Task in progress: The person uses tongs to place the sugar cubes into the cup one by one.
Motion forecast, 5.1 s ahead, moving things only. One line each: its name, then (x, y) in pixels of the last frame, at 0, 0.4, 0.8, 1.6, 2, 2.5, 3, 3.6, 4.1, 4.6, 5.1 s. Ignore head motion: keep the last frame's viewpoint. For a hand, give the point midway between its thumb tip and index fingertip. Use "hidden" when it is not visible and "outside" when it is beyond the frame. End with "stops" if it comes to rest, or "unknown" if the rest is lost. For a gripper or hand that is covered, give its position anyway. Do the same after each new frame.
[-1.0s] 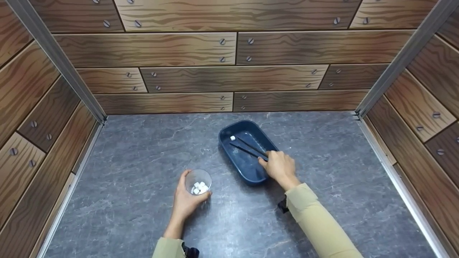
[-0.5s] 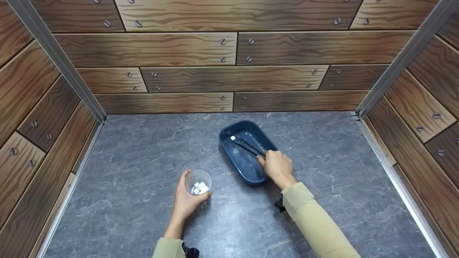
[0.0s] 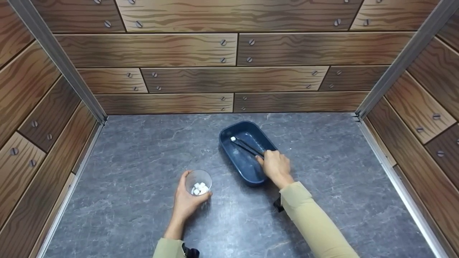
metal tongs: (251, 149) (250, 149) (250, 149) (252, 150) (254, 151) (254, 153) (247, 159) (233, 177) (238, 172) (261, 164) (292, 154)
white sugar cube: (232, 139) (232, 139) (232, 139) (235, 138) (235, 138) (234, 137) (224, 144) (206, 165) hidden hidden hidden
right hand: (266, 161) (265, 160) (265, 160) (267, 161) (269, 162) (271, 166) (266, 173) (258, 193) (261, 188) (278, 175) (305, 170)

